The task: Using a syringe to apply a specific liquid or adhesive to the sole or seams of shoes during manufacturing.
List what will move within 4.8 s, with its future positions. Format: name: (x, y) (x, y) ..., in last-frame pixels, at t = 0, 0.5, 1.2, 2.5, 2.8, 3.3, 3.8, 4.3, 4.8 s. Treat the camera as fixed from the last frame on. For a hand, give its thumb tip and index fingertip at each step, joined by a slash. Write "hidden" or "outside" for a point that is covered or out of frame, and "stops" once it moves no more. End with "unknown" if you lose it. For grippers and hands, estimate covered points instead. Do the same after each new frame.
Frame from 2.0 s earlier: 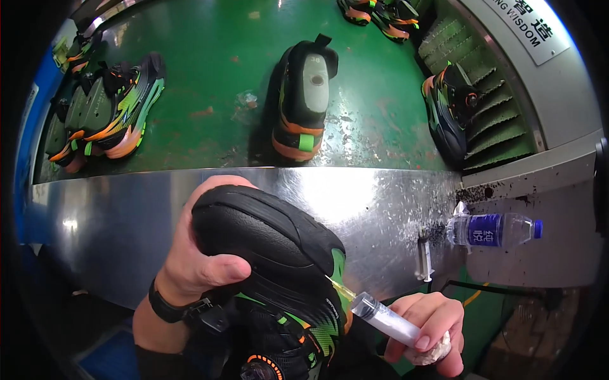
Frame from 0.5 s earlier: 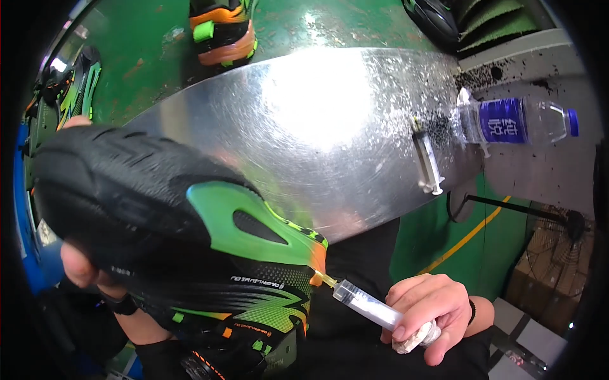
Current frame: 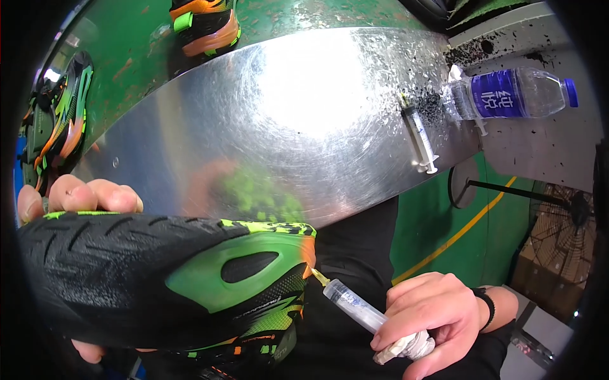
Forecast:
black, green and orange sneaker: (176, 290) (183, 294) (178, 305) (178, 255) (178, 255) (173, 244) (289, 18) outside outside
black, green and orange sneaker: (205, 25) (205, 25) (205, 25) (205, 25) (205, 25) (205, 25) (205, 25) (205, 25) (169, 66)
syringe with tape-wrapped grip: (362, 312) (362, 327) (378, 335) (329, 272) (313, 260) (304, 259) (413, 174) (406, 181) (378, 193)
left hand: (120, 351)/(39, 195) (72, 314)/(43, 264) (117, 328)/(48, 162) (137, 323)/(115, 293) (146, 310)/(145, 290) (154, 331)/(170, 304) (229, 78)/(252, 71) (179, 2)/(227, 20) (104, 145)/(146, 204)
right hand: outside/(384, 352) outside/(382, 371) outside/(377, 366) (380, 341)/(350, 303) (356, 333)/(334, 297) (346, 336)/(325, 298) (420, 250)/(413, 204) (408, 251)/(407, 207) (382, 252)/(380, 211)

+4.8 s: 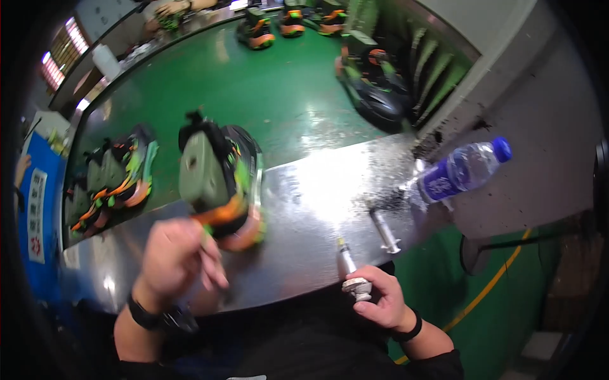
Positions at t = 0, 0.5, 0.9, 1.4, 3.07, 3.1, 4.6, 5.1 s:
black, green and orange sneaker: (224, 182) (246, 225) (230, 246) (210, 264) (205, 293) (206, 296) (202, 300) (202, 305)
syringe with tape-wrapped grip: (349, 266) (361, 255) (340, 275) (255, 275) (297, 319) (297, 320) (302, 319) (304, 297)
left hand: (198, 223)/(214, 253) (196, 196)/(195, 190) (195, 195)/(194, 176) (160, 232)/(172, 195) (147, 298)/(127, 215) (148, 305)/(126, 218) (111, 286)/(111, 242) (118, 301)/(127, 274)
right hand: (352, 306)/(351, 278) (371, 290)/(366, 257) (375, 343)/(360, 292) (340, 335)/(286, 304) outside/(321, 350) outside/(320, 351) (357, 369)/(328, 346) (343, 358)/(317, 332)

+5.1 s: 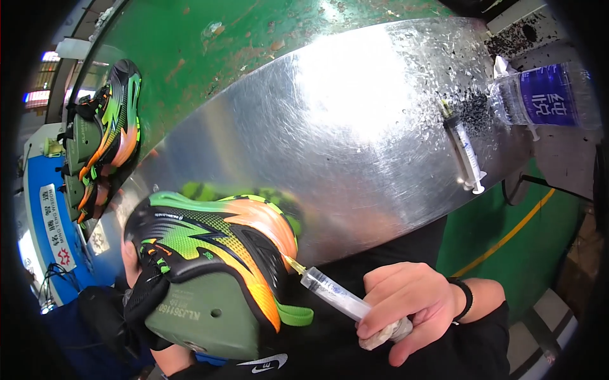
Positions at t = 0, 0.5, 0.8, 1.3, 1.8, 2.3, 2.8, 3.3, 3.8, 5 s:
black, green and orange sneaker: (214, 266) (218, 277) (212, 277) (208, 275) (226, 276) (196, 245) (171, 271) (168, 210) (143, 246) (136, 223)
syringe with tape-wrapped grip: (340, 296) (315, 291) (316, 292) (316, 295) (376, 263) (380, 170) stops
plain syringe with black tip: (465, 152) (465, 152) (465, 152) (465, 152) (465, 152) (465, 152) (473, 171) (427, 300) (102, 306) (159, 289)
left hand: (121, 292)/(125, 254) (182, 340)/(192, 322) (184, 334)/(199, 326) (192, 333)/(201, 321) (166, 304)/(168, 283) (74, 229)/(101, 158) (106, 225)/(144, 178) (124, 164)/(161, 110) (137, 264)/(140, 158) (100, 229)/(141, 134)
right hand: (391, 372)/(358, 336) (358, 368)/(332, 333) (354, 367)/(332, 332) (349, 366)/(330, 335) (380, 336)/(372, 309) (461, 227)/(467, 186) (472, 229)/(472, 203) (486, 368)/(490, 334) unknown

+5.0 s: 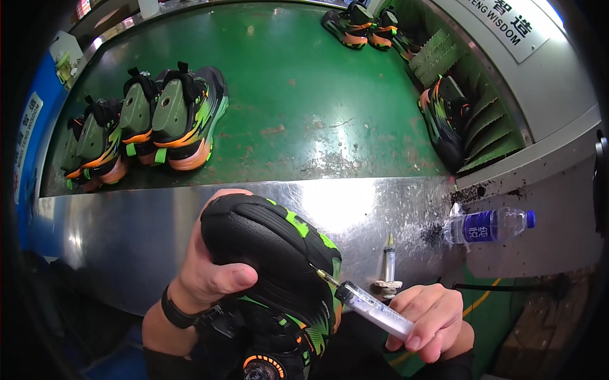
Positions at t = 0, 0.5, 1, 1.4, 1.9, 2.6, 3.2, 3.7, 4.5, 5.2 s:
black, green and orange sneaker: (276, 280) (272, 276) (271, 283) (266, 282) (258, 296) (262, 299) (262, 299) (260, 293) (275, 295) (310, 291)
plain syringe with black tip: (376, 312) (375, 305) (435, 278) (434, 272) (403, 317) (344, 283) (347, 314) (357, 351) (381, 379) (413, 379)
left hand: (257, 281)/(256, 197) (241, 250)/(262, 198) (218, 222)/(232, 192) (203, 340)/(210, 302) (249, 376)/(269, 362) (248, 366)/(267, 355) outside/(266, 377) outside outside/(318, 362) (354, 346)/(382, 334)
right hand: (431, 360)/(409, 348) (426, 351)/(403, 342) (438, 328)/(436, 313) (421, 299)/(428, 289) (427, 365)/(417, 347) (383, 339)/(363, 321) (373, 376)/(368, 354) outside outside outside

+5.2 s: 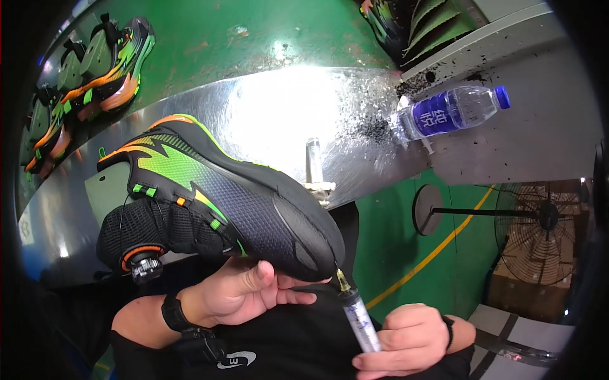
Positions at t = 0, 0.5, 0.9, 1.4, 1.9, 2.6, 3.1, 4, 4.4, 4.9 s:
black, green and orange sneaker: (219, 199) (218, 189) (194, 200) (262, 47) (342, 21) stops
black, green and orange sneaker: (119, 65) (119, 65) (119, 65) (119, 65) (119, 65) (131, 90) (197, 139) (171, 167) (164, 190) (170, 194)
plain syringe with black tip: (361, 321) (334, 305) (394, 270) (380, 182) (392, 169) (391, 179) (391, 174) (313, 175) (154, 158) (176, 163)
left hand: (265, 265)/(316, 252) (265, 232)/(326, 224) (234, 281)/(275, 255) (227, 87)/(252, 93) (94, 83)/(121, 86) (80, 100)/(94, 134) (149, 187)/(157, 204) (120, 139)/(143, 85) (143, 212)/(130, 105) (152, 223)/(134, 105)
right hand: (359, 376)/(358, 361) (322, 335)/(327, 331) (366, 313)/(373, 303) (374, 218)/(373, 208) (401, 198)/(400, 192) (395, 216)/(394, 206) (388, 211)/(388, 195) (452, 286)/(391, 241) outside/(165, 220) (262, 304)/(222, 281)

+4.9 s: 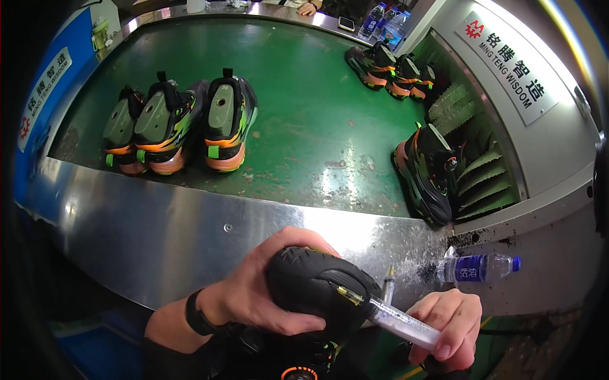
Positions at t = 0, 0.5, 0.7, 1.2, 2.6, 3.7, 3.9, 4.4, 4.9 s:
black, green and orange sneaker: (319, 309) (310, 295) (308, 291) (306, 281) (277, 302) (268, 310) (266, 307) (280, 299) (293, 304)
plain syringe with black tip: (403, 325) (395, 315) (391, 319) (383, 320) (389, 321) (367, 327) (361, 337) (373, 374) outside
left hand: (315, 330)/(328, 252) (305, 303)/(302, 223) (303, 298)/(295, 218) (299, 265)/(284, 207) outside/(279, 374) outside outside outside outside/(322, 362)
right hand: (454, 357)/(439, 358) (448, 358)/(424, 347) (438, 361)/(416, 350) (424, 358)/(405, 348) (420, 363)/(406, 347) (383, 371)/(381, 354) outside/(377, 364) outside outside

